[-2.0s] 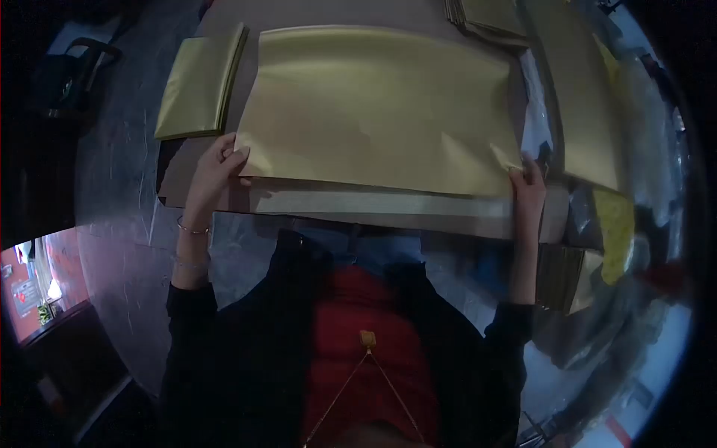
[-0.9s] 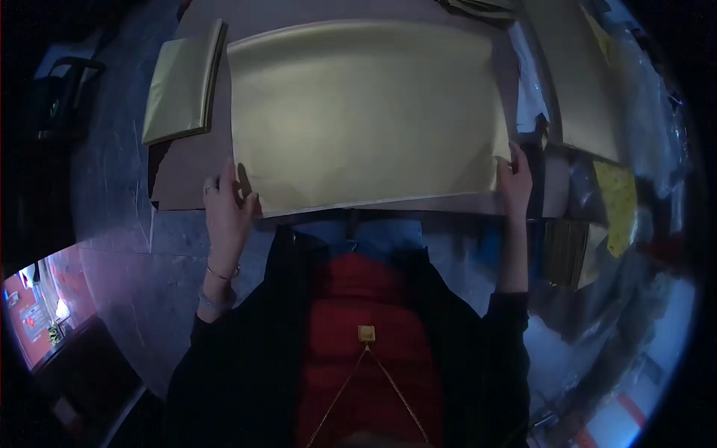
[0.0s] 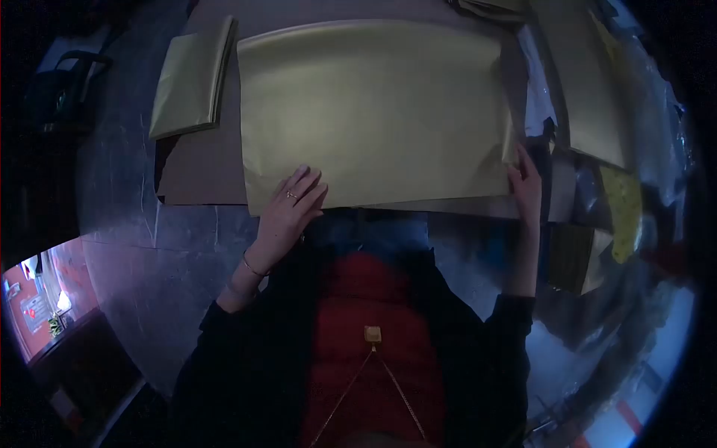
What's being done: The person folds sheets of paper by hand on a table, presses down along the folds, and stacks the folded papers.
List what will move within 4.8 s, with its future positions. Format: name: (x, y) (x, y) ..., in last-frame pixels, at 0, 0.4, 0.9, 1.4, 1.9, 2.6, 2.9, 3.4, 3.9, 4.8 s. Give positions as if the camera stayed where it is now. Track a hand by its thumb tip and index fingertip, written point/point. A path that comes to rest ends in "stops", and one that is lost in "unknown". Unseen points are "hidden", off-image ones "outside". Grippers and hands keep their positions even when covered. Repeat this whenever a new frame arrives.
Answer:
large gold paper sheet: (375, 112) (379, 104) (377, 103) (377, 104) (376, 104) (385, 103) (389, 107) (392, 109) (387, 110) (377, 104)
left hand: (315, 214)/(324, 187) (311, 201)/(316, 174) (313, 198)/(318, 171) (322, 201)/(328, 179) stops

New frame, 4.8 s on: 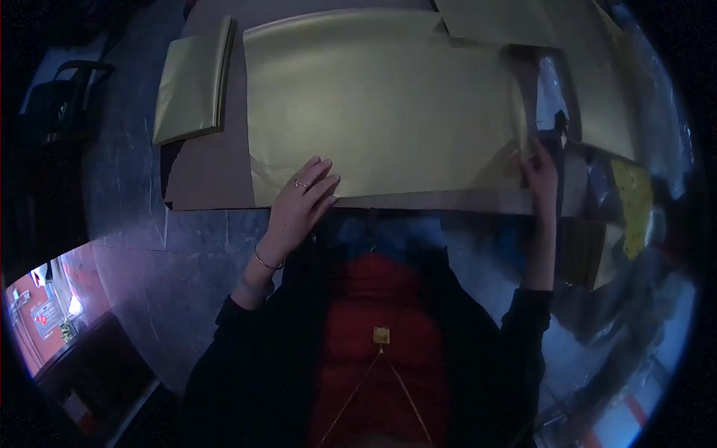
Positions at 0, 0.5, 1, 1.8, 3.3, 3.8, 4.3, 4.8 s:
large gold paper sheet: (385, 101) (392, 98) (391, 97) (363, 91) (378, 91) (380, 92) stops
left hand: (332, 199)/(335, 178) (334, 199)/(334, 180) (341, 186)/(342, 171) (344, 184)/(347, 170) (347, 187)/(366, 165) (351, 185)/(362, 166) (353, 186)/(363, 169) (346, 185)/(367, 167)
right hand: (523, 160)/(531, 138) (524, 161)/(532, 137) (523, 163)/(530, 139) (395, 187)/(390, 153) (377, 47)/(379, 25) (376, 36)/(378, 14) (376, 29)/(381, 9) (426, 26)/(432, 10)

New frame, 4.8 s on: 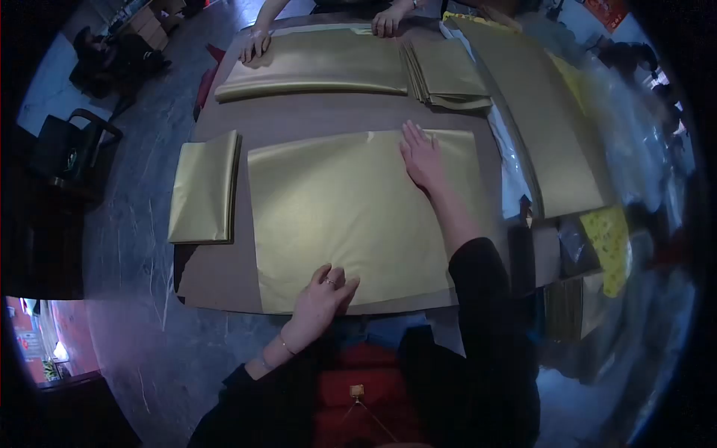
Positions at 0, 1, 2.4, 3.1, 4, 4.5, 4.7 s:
left hand: (340, 296)/(357, 281) (346, 295)/(352, 279) (404, 164)/(372, 134) (305, 157)/(276, 138) (303, 155)/(272, 138) (303, 158)/(268, 140) (304, 158)/(261, 143)
right hand: (402, 144)/(406, 125) (360, 285)/(354, 258) (363, 276)/(360, 250) (364, 276)/(357, 248) (308, 169)/(310, 147) (444, 139)/(453, 125) (443, 140)/(457, 126)

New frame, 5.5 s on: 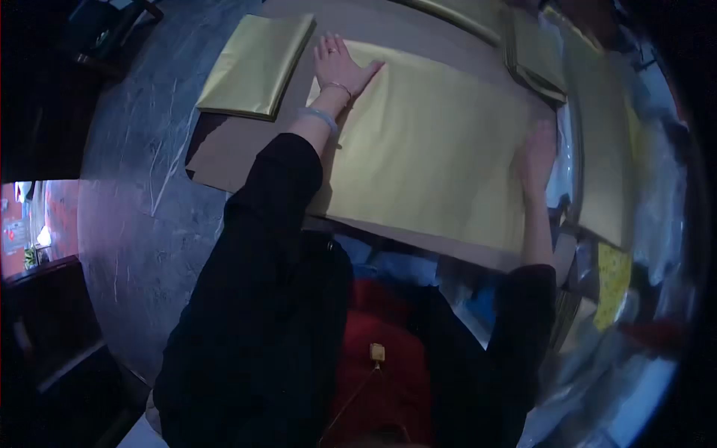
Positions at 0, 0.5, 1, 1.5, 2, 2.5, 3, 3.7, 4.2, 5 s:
large gold paper sheet: (431, 146) (450, 162) (434, 152) (411, 148) (413, 141) (438, 158) (436, 154) (442, 155) (430, 150) (393, 144)
left hand: (383, 62)/(335, 31) (374, 134)/(369, 99) (360, 156)/(354, 123) (284, 197)/(268, 176) (314, 217)/(290, 186) (296, 205)/(285, 185) (305, 211)/(297, 183) (313, 209)/(311, 184) (319, 213)/(317, 188) (379, 255)/(394, 238)
right hand: (524, 136)/(534, 123) (399, 155)/(411, 131) (515, 213)/(524, 200) (526, 231)/(538, 223) (527, 230)/(535, 227) (534, 232)/(533, 234) (518, 243)/(531, 233) (520, 252)/(536, 234) (468, 220)/(471, 205) (431, 222)/(427, 209)

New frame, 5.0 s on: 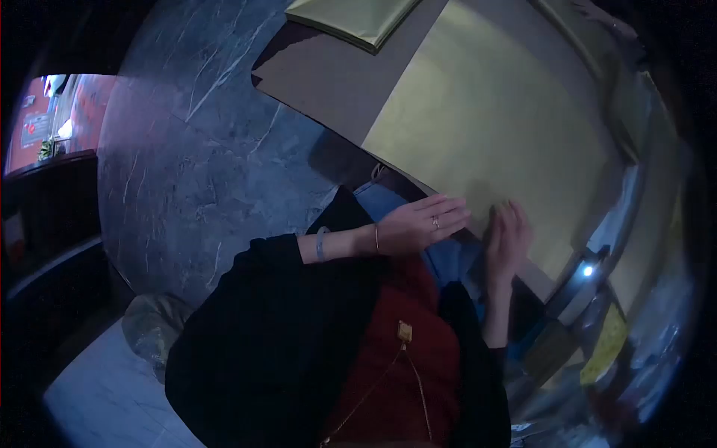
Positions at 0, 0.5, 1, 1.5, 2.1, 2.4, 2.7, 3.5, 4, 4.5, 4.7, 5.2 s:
large gold paper sheet: (493, 129) (515, 152) (520, 138) (518, 136) (503, 128) (499, 118) (493, 115) (478, 130) (494, 134) (511, 129) (511, 130) (510, 136)
left hand: (441, 233)/(463, 222) (451, 235)/(477, 219) (454, 237)/(483, 227) (465, 232)/(487, 226) (466, 232)/(488, 225) (466, 236)/(485, 228) (469, 233)/(488, 227) (474, 232)/(488, 223) (469, 234)/(487, 227) (471, 236)/(492, 226) stops
right hand: (497, 219)/(500, 205) (508, 242)/(515, 231) (496, 225)/(504, 215) (516, 172)/(524, 158) (549, 88)/(554, 75) (486, 106)/(480, 80) (503, 51)/(500, 32) unknown

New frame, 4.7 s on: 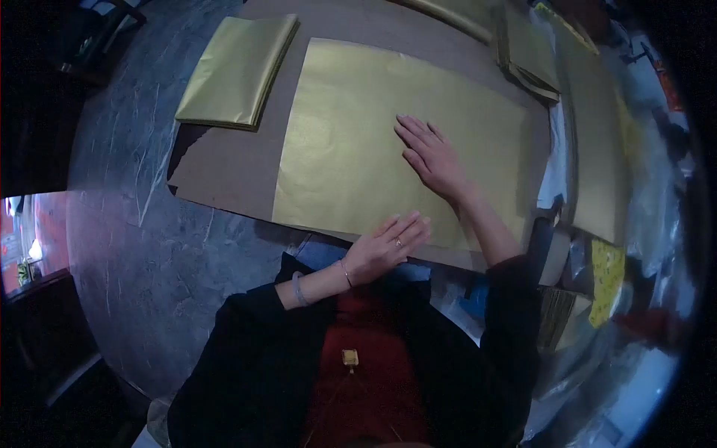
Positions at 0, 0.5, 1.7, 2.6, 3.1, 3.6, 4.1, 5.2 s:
large gold paper sheet: (403, 143) (408, 147) (412, 147) (414, 152) (415, 154) (416, 151) (545, 2) (416, 145)
left hand: (405, 250)/(427, 232) (407, 250)/(425, 233) (368, 71)/(351, 43) (364, 70)/(348, 41) (333, 51)/(320, 37) (319, 49)/(317, 43) unknown
right hand: (406, 152)/(399, 125) (444, 106)/(440, 85) (449, 101)/(449, 80) (483, 96)/(488, 84) (517, 117)/(530, 113) (516, 110)/(522, 107) (674, 135)/(672, 126) (513, 249)/(515, 242)

